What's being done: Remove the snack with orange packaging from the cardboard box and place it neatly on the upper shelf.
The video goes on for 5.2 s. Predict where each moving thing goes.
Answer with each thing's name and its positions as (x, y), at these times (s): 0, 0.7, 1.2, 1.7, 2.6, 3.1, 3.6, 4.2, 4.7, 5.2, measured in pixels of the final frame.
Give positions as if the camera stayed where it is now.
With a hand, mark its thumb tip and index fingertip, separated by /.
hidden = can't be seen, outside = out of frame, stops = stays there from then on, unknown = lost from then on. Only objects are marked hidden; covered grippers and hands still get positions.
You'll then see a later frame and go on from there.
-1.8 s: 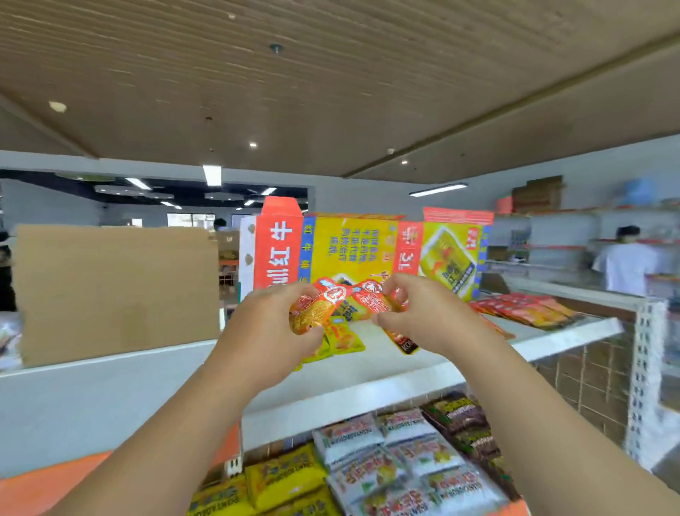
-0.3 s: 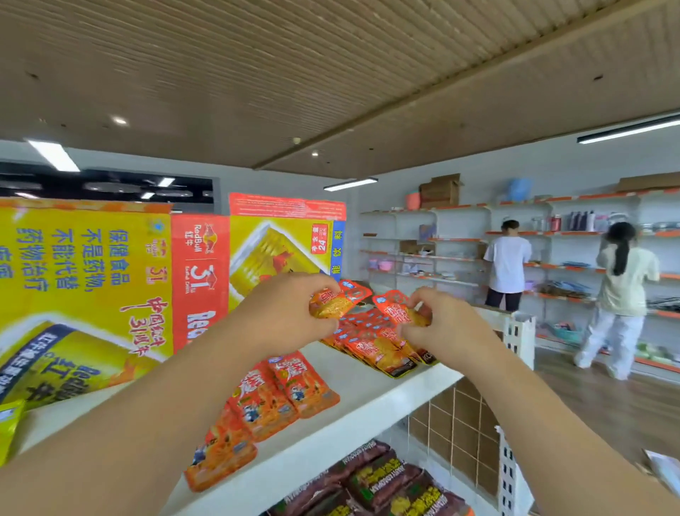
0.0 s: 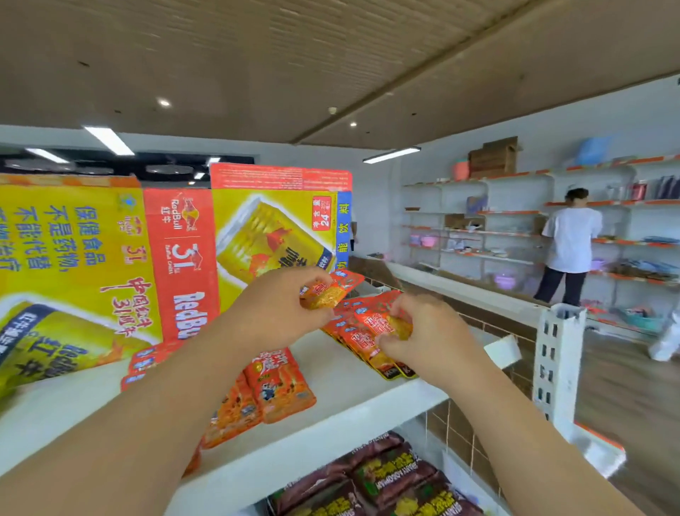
orange snack packet: (385, 327) (380, 349) (381, 348) (384, 347) (389, 356) stops
orange snack packet: (329, 289) (328, 304) (329, 305) (331, 301) (366, 279) (413, 298) (418, 324) (420, 325) (418, 328) hidden
left hand: (332, 312)/(333, 285) (332, 323)/(331, 293) (335, 324)/(335, 293) (339, 322)/(335, 289) (352, 328)/(368, 302) (360, 335)/(370, 306) (356, 339)/(367, 310) (355, 338)/(367, 310) (356, 339)/(364, 311) (348, 344)/(357, 319)
right hand: (375, 340)/(389, 319) (370, 357)/(396, 342) (369, 357)/(401, 343) (372, 335)/(381, 334) (353, 308)/(372, 284) (404, 315)/(418, 315) (404, 333)/(426, 326) (404, 334)/(425, 327) (406, 329)/(424, 321) (369, 324)/(371, 304)

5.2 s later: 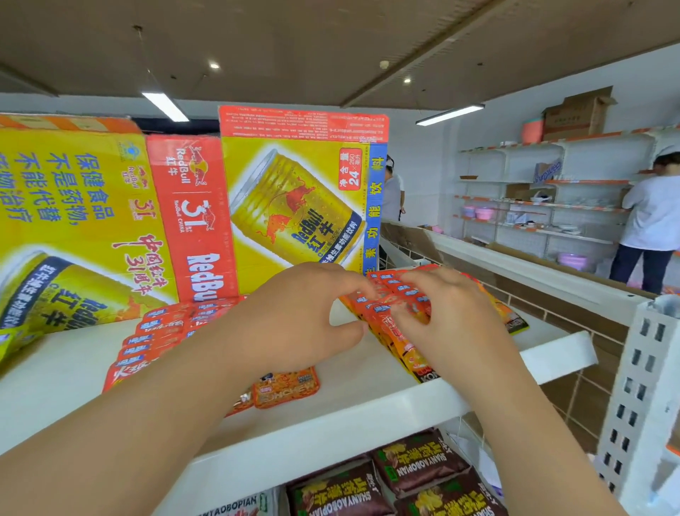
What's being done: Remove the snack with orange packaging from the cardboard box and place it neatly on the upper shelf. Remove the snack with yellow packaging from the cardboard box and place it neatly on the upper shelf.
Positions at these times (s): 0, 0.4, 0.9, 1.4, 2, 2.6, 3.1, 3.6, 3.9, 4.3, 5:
left hand: (363, 324)/(377, 294) (326, 382)/(344, 336) outside unknown
right hand: (392, 302)/(399, 278) (411, 304)/(412, 293) outside unknown

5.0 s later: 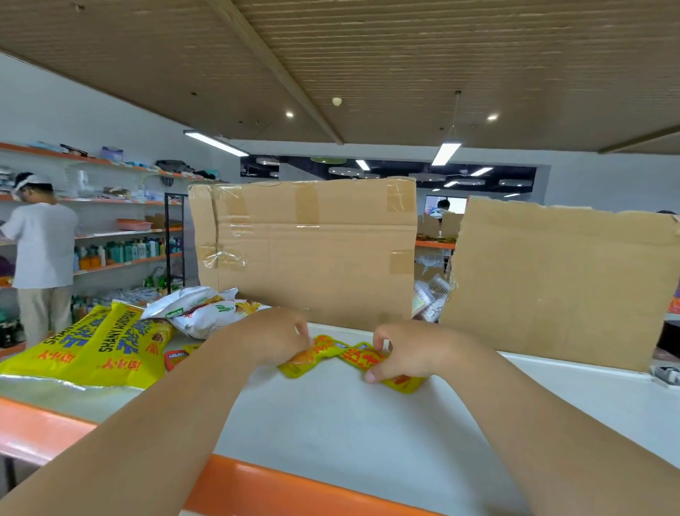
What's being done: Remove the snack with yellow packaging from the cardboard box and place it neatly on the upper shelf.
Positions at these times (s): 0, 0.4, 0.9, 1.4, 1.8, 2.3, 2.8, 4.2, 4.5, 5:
small yellow snack packet: (380, 365) (380, 364) (395, 368) outside outside outside outside hidden outside outside
small yellow snack packet: (310, 355) (317, 352) (323, 349) (547, 342) outside outside outside outside outside outside
left hand: (311, 338)/(304, 339) (324, 360)/(324, 338) (328, 360)/(330, 327) (557, 365)/(554, 317) outside outside outside outside outside outside
right hand: (365, 378)/(377, 350) (366, 372)/(367, 346) (380, 372)/(376, 344) (676, 373)/(666, 340) outside outside outside outside outside outside

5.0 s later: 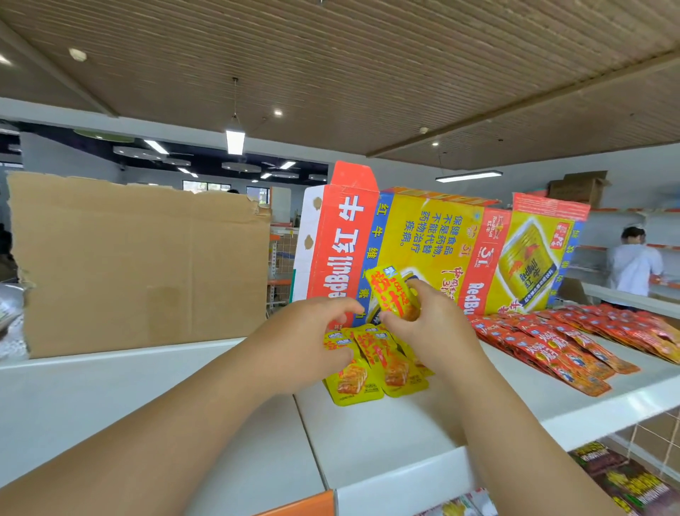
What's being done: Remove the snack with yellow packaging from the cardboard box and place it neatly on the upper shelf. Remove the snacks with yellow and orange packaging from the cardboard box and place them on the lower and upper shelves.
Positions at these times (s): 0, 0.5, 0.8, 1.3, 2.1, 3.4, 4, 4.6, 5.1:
small yellow snack packet: (393, 295) (420, 344) (418, 345) (419, 348) hidden hidden hidden hidden hidden
left hand: (350, 345)/(363, 305) (367, 361)/(370, 319) (363, 363)/(368, 318) (357, 358)/(365, 310) (363, 361)/(374, 328) outside unknown
right hand: (377, 311)/(400, 283) (412, 342)/(442, 345) (407, 348)/(440, 356) (413, 341)/(437, 341) (374, 328)/(369, 308) outside outside unknown

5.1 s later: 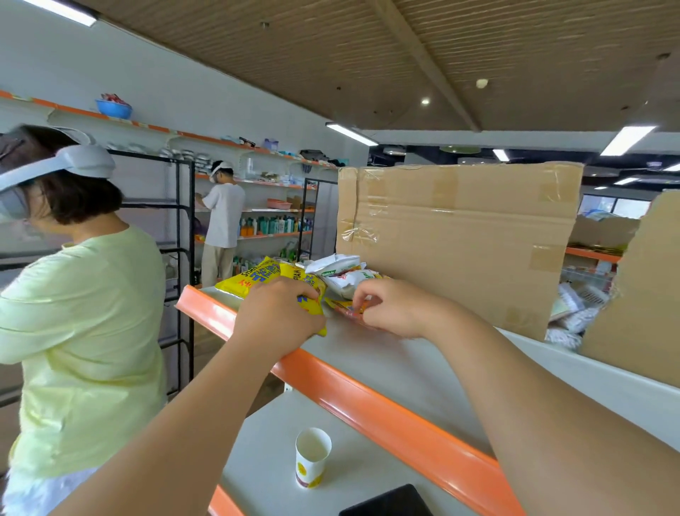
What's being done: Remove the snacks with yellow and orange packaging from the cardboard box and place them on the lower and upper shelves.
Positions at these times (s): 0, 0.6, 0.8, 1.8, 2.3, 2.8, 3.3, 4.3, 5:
red-orange noodle snack packet: (361, 312) (386, 295) (370, 298) (341, 298) (342, 298) (345, 301) (345, 303) outside hidden
large yellow yam chip bag: (307, 295) (368, 331) (378, 340) (412, 347) (422, 349) (457, 375) (452, 371) outside hidden
left hand: (322, 322)/(320, 296) (385, 343)/(392, 325) (360, 296)/(358, 290) (346, 308)/(341, 280) (346, 308)/(343, 281) (347, 309)/(345, 285) (347, 312)/(348, 287) outside unknown
right hand: (362, 316)/(352, 313) (405, 280)/(393, 279) (392, 289)/(379, 282) (375, 361)/(383, 310) (422, 376)/(380, 314) (434, 314)/(447, 318) (416, 346)/(429, 354) outside unknown

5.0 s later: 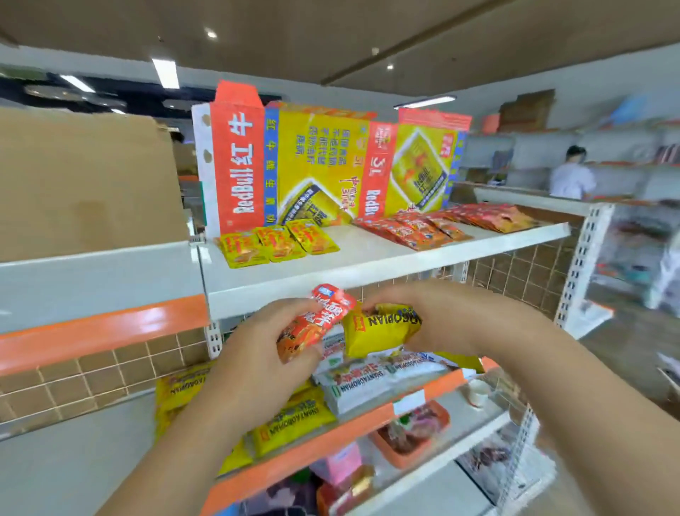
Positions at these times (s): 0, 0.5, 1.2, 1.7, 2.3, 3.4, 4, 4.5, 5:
red-orange noodle snack packet: (316, 321) (232, 386) (166, 432) (139, 454) (140, 461) (144, 455) (277, 369) (438, 289) (481, 218)
large yellow yam chip bag: (402, 333) (294, 367) (203, 399) (185, 407) (185, 410) (184, 405) (193, 402) hidden hidden
left hand: (319, 349)/(323, 308) (239, 404)/(238, 374) (176, 446)/(170, 423) (151, 470)/(144, 441) (150, 478)/(147, 448) (153, 473)/(149, 443) (283, 387)/(282, 358) (444, 313)/(443, 278) (489, 241)/(483, 210)
right hand: (408, 342)/(360, 312) (327, 371)/(283, 354) (238, 391)/(197, 382) (211, 405)/(171, 395) (192, 434)/(174, 401) (182, 425)/(174, 393) (314, 359)/(312, 343) (462, 295)/(453, 274) (500, 228)/(487, 223)

